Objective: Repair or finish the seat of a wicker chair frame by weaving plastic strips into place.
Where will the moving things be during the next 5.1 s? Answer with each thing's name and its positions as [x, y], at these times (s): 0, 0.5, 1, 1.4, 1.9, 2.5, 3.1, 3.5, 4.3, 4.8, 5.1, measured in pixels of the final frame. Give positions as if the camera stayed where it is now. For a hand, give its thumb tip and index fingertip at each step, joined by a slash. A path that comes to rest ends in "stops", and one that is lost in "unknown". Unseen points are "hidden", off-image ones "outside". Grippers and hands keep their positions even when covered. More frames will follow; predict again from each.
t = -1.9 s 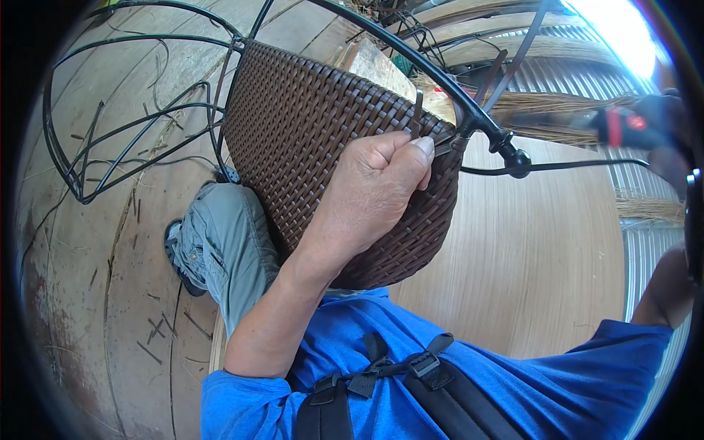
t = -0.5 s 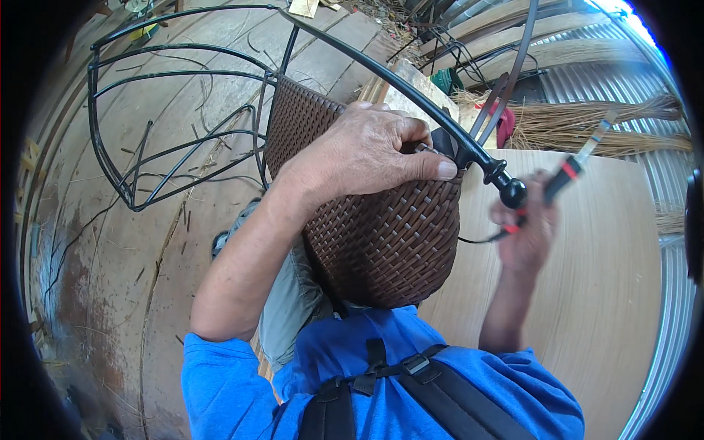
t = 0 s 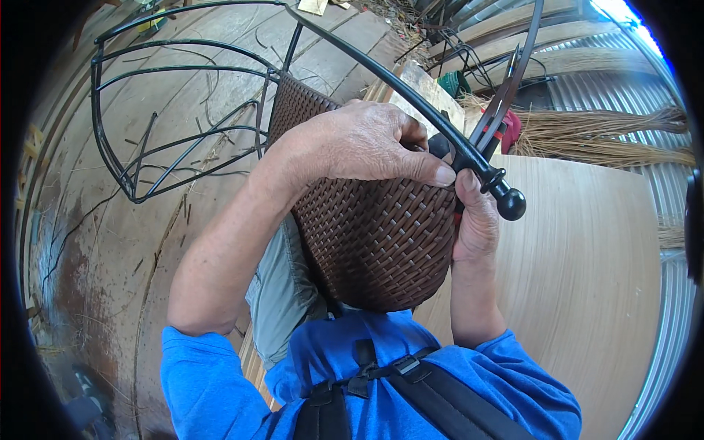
black metal chair frame with brown woven back: [341, 192] [336, 181] [323, 172] [325, 166] [325, 202] [334, 215] [318, 183] [343, 189] [365, 157] [363, 161] [376, 171]
red and black soldering iron: [497, 132] [512, 146] [513, 145] [519, 147] [509, 132] [515, 131] [509, 143] [517, 194] [414, 180] [393, 166] [393, 168]
left hand: [441, 180]/[403, 155] [437, 162]/[410, 158] [441, 202]/[413, 153] [446, 221]/[418, 160] [455, 206]/[428, 152] [460, 215]/[436, 143] [445, 209]/[406, 149] [435, 176]/[407, 158] [441, 198]/[396, 167] [438, 197]/[400, 162] [438, 197]/[419, 170]
right hand: [460, 174]/[458, 148] [476, 182]/[465, 156] [476, 173]/[468, 148] [475, 173]/[468, 151] [473, 163]/[462, 144] [478, 153]/[471, 142] [468, 174]/[482, 150] [511, 206]/[497, 191] [411, 191]/[413, 188] [391, 176]/[396, 172] [393, 178]/[405, 171]

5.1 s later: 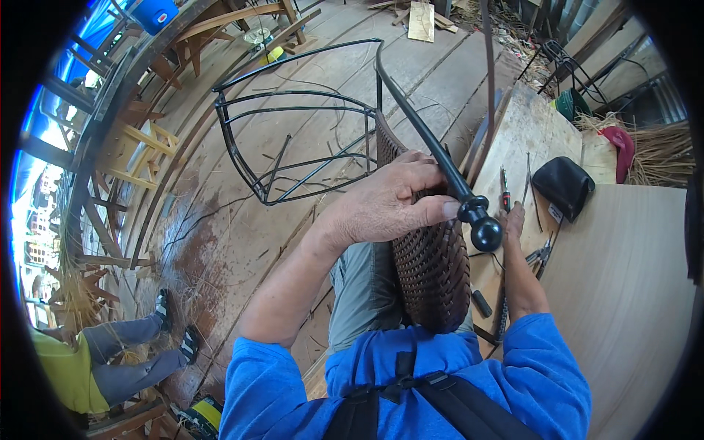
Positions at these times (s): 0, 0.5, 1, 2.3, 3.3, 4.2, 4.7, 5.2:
black metal chair frame with brown woven back: [401, 198] [425, 207] [431, 199] [263, 208] [309, 267] [321, 264] [317, 255] [336, 248]
black-handled knife: [480, 301] [480, 301] [480, 301] [480, 301] hidden [481, 285] [465, 290] [453, 290]
left hand: [453, 222]/[455, 197] [428, 202]/[438, 196] [426, 217]/[429, 190] [135, 302]/[141, 282] [270, 355]/[282, 330] [318, 368]/[328, 358] [383, 307]/[377, 296] [399, 300]/[389, 277]
right hand: [504, 209]/[516, 201] [448, 262]/[435, 256] [407, 331]/[439, 279] [260, 341]/[243, 313] [416, 311]/[407, 295] [484, 286]/[485, 281] [476, 262]/[469, 272] [440, 274]/[434, 288]

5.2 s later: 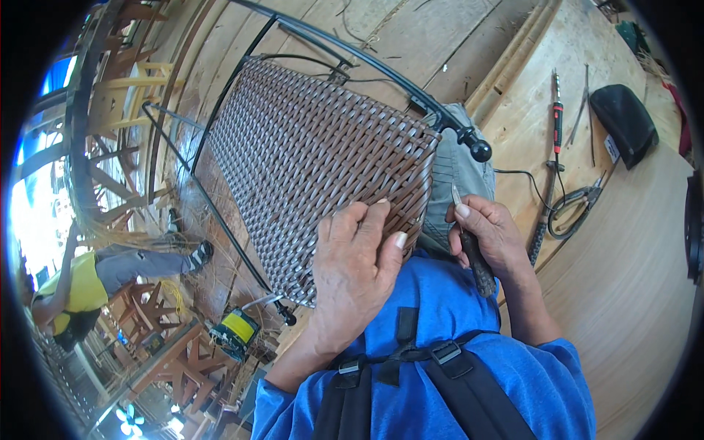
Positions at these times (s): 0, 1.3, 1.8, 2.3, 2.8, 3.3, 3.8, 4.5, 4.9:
black metal chair frame with brown woven back: [308, 165] [293, 196] [306, 180] [300, 175] [312, 156] [332, 136] [359, 118] [355, 122] [315, 145]
black-handled knife: [471, 242] [484, 263] [481, 251] [470, 252] [471, 236] [489, 212] [471, 170] hidden hidden
left hand: [396, 240]/[384, 207] [297, 306]/[287, 295] [305, 302]/[291, 287] [373, 303]/[340, 249] [420, 280]/[379, 208] [402, 267]/[380, 200] [404, 238]/[398, 170] [402, 237]/[402, 170] [427, 224]/[425, 160]
right hand: [461, 206]/[451, 222] [470, 209]/[468, 224] [474, 208]/[469, 225] [463, 205]/[456, 224] [453, 197]/[448, 221] [444, 183]/[441, 211] [430, 177]/[431, 195] [428, 160]/[428, 191] [440, 149]/[435, 178]

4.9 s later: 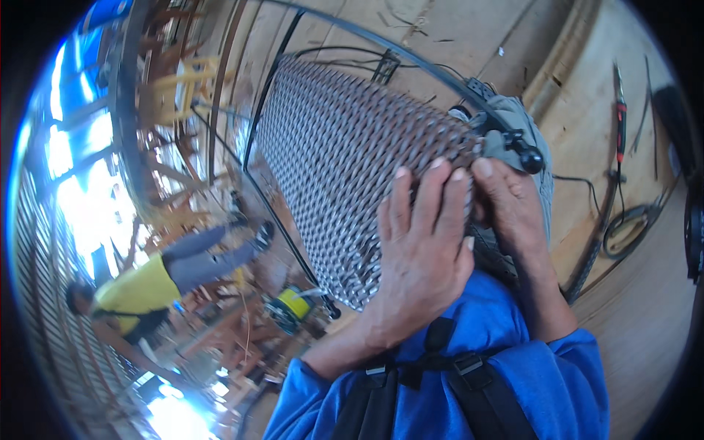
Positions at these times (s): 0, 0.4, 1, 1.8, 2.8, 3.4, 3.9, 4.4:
black metal chair frame with brown woven back: [341, 159] [353, 182] [360, 168] [358, 162] [393, 137] [362, 184] [355, 186] [346, 180]
black-handled knife: hidden hidden hidden hidden [462, 185] [524, 224] [564, 202] [554, 208]
left hand: [462, 244]/[459, 177] [481, 226]/[467, 170] [494, 230]/[471, 165] [451, 247]/[443, 181] [434, 242]/[430, 175] [339, 327]/[333, 318] [344, 288]/[332, 274] [348, 283]/[321, 265]
right hand: [479, 161]/[474, 193] [514, 135]/[506, 143] [533, 129]/[528, 128] [472, 184]/[470, 196] [466, 199]/[468, 201] [506, 145]/[504, 179] [533, 114]/[524, 113] [533, 116]/[522, 121]

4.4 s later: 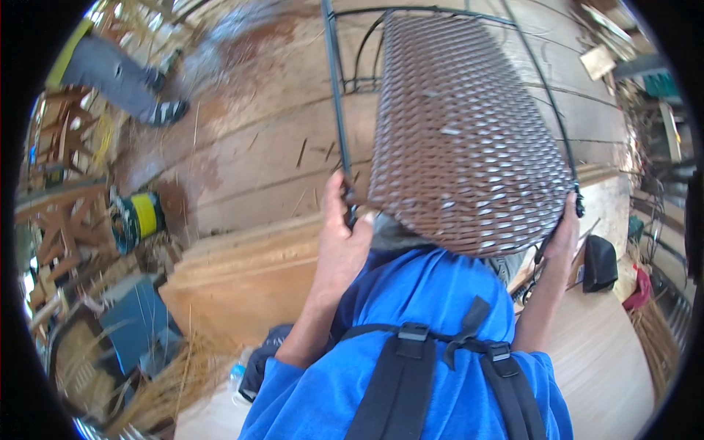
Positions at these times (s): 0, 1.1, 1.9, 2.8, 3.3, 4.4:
black metal chair frame with brown woven back: [456, 126] [546, 133] [417, 108] [438, 175] [447, 180] [422, 158]
black-handled knife: [546, 244] [639, 228] hidden [494, 242] [473, 243] [514, 243]
left hand: [365, 214]/[337, 174] [334, 207]/[347, 237] [426, 256]/[431, 244] [441, 212]/[384, 160] [441, 205]/[377, 150] [457, 224]/[419, 168]
right hand: [573, 196]/[555, 193] [641, 200]/[632, 188] unknown

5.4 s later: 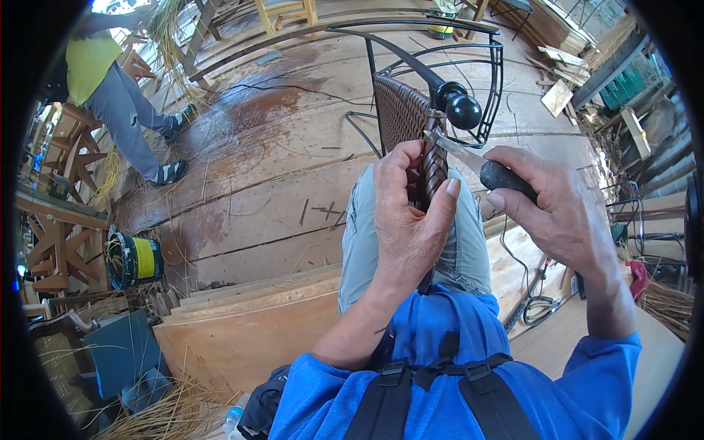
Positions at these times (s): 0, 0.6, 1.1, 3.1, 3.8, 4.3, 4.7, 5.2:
black metal chair frame with brown woven back: [412, 137] [418, 142] [437, 166] [437, 150] [427, 159] [436, 164] [442, 157] [440, 144]
black-handled knife: [489, 172] [454, 172] [450, 162] [453, 183] [421, 199] [500, 243] [495, 241] [441, 163]
left hand: [450, 187]/[421, 151] [435, 184]/[413, 147] [432, 177]/[408, 148] [424, 154]/[411, 145] [390, 153]/[388, 153] [425, 162]/[405, 135] [427, 137]/[413, 96] [420, 147]/[404, 100]
right hand: [499, 190]/[492, 163] [463, 199]/[458, 160] [463, 209]/[464, 157] [459, 192]/[439, 181] [431, 235]/[441, 187] [497, 251]/[501, 242] [488, 245]/[491, 237] [445, 168]/[443, 164]

